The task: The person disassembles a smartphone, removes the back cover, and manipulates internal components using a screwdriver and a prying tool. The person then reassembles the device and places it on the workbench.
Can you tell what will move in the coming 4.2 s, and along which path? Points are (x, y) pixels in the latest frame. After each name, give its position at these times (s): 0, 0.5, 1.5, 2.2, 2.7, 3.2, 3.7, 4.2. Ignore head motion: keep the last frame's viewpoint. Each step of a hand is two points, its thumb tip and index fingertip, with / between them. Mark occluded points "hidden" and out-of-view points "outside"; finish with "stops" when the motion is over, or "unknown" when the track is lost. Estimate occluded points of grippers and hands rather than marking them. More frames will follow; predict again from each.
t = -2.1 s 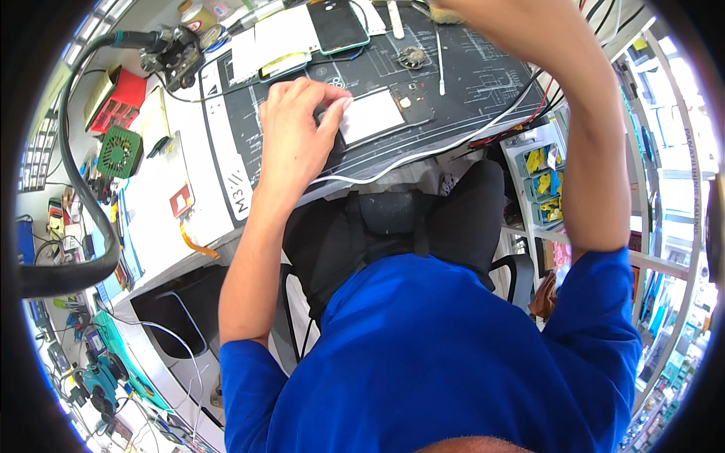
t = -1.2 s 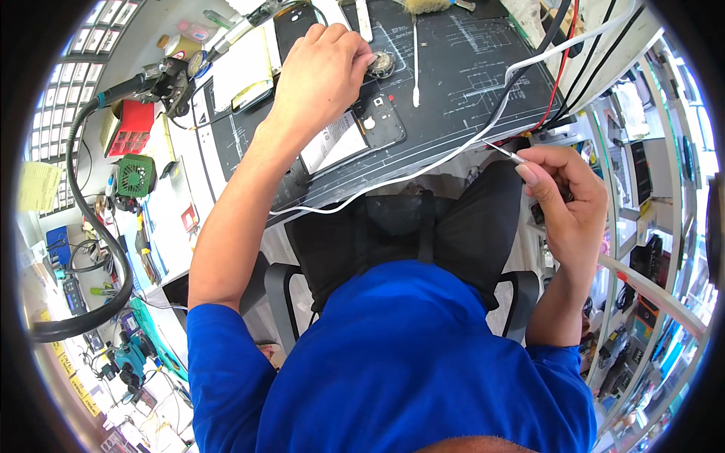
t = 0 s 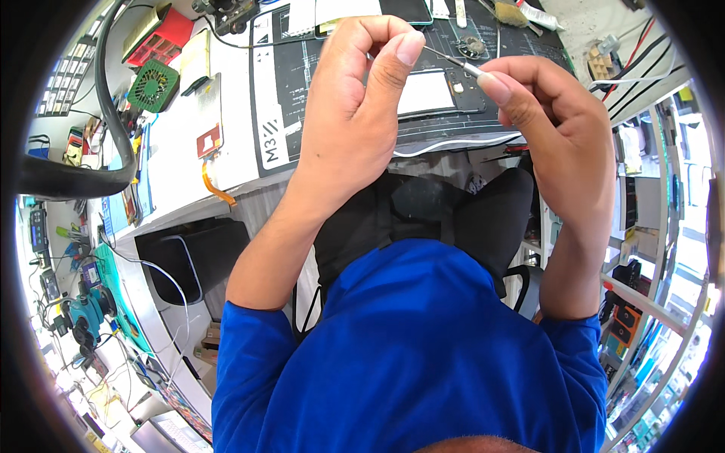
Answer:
silver precision screwdriver: (476, 71) (381, 66) hidden hidden hidden (584, 154) (557, 160) (554, 163)
left hand: (417, 47)/(413, 47) (374, 82)/(366, 73) (388, 122)/(364, 82) (388, 125)/(364, 81) (395, 83)/(394, 66) (456, 46)/(464, 38) (462, 48)/(460, 33) (466, 45)/(458, 37)
right hand: (490, 87)/(487, 78) (414, 56)/(419, 48) (374, 72)/(376, 63) (382, 74)/(388, 64) outside (587, 162)/(584, 150) (559, 168)/(557, 157) (556, 173)/(554, 158)

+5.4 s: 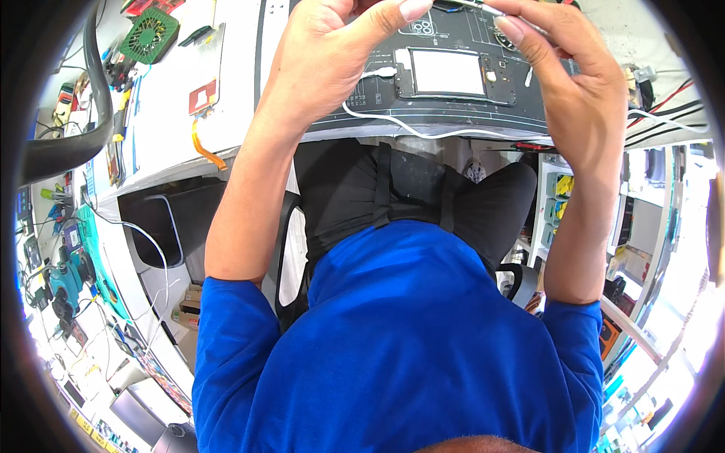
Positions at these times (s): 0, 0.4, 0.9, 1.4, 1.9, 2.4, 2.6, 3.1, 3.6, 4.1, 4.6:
silver precision screwdriver: (489, 9) (502, 19) (445, 29) (415, 56) hidden hidden hidden hidden hidden hidden hidden
left hand: (411, 2)/outside outside (408, 40)/(399, 36) (393, 67)/(404, 59) (393, 76)/(397, 55) (409, 91)/(386, 34) (410, 91)/(386, 35) (408, 83)/(388, 38) (409, 91)/(387, 44) (407, 98)/(384, 43) (404, 100)/(380, 47)
right hand: (504, 22)/(500, 6) (491, 17)/(489, 2) (475, 28)/(486, 21) (444, 38)/(447, 32) (423, 45)/(427, 35) (430, 44)/(432, 39) (431, 48)/(435, 41) (431, 48)/(432, 42) (437, 48)/(431, 45) (435, 48)/(429, 41) (414, 41)/(413, 35)

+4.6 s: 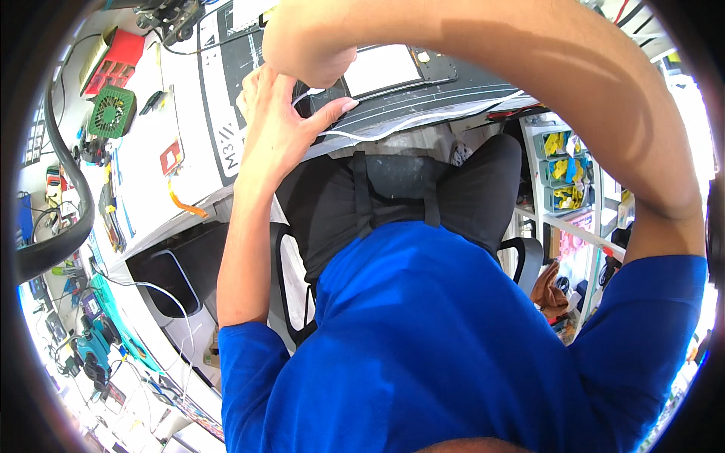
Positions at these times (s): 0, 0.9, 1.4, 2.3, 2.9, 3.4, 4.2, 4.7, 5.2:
silver precision screwdriver: hidden (564, 105) (491, 146) (476, 162) (482, 160) (470, 159) (430, 16) (430, 25) (319, 39)
left hand: (348, 109)/(312, 65) (359, 6)/(351, 1) (376, 0)/outside (415, 7)/(426, 1) (423, 8)/(425, 2) outside (342, 18)/(343, 6) (308, 37)/(302, 23) (275, 62)/(285, 55)
right hand: (333, 50)/(334, 44) (571, 110)/(561, 103) (506, 153)/(496, 147) (482, 167)/(474, 160) (489, 165)/(482, 157) (481, 162)/(472, 153) (446, 36)/(428, 6) (445, 44)/(436, 23) (337, 38)/(336, 13)

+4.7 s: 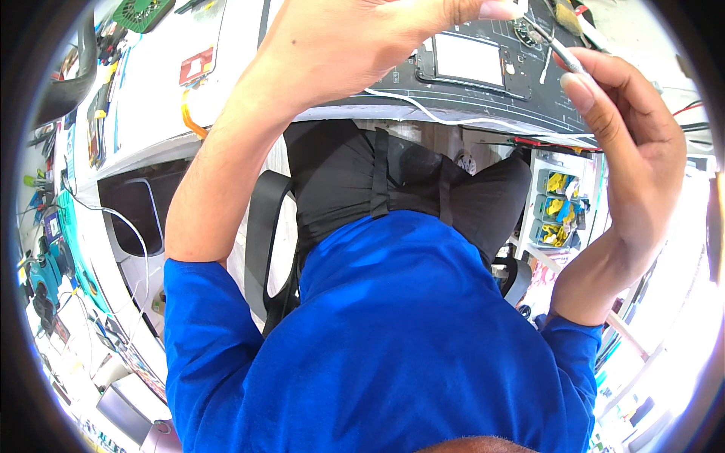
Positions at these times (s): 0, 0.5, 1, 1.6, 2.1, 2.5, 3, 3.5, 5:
silver precision screwdriver: (570, 60) (519, 18) (484, 27) (442, 42) (434, 42) (429, 45) hidden hidden (580, 181)
left hand: (501, 8)/outside (433, 3)/(434, 2) (418, 54)/(423, 36) (397, 64)/(416, 52) (397, 59)/(414, 45) (395, 61)/(410, 45) (421, 81)/(406, 24) (423, 80)/(409, 21) (504, 27)/(519, 22)
right hand: (578, 83)/(571, 60) (539, 32)/(546, 12) (505, 29)/(507, 32) (480, 37)/(486, 32) (484, 36)/(481, 25) (474, 39)/outside (452, 31)/(451, 25) (463, 38)/(460, 33) (588, 191)/(586, 181)

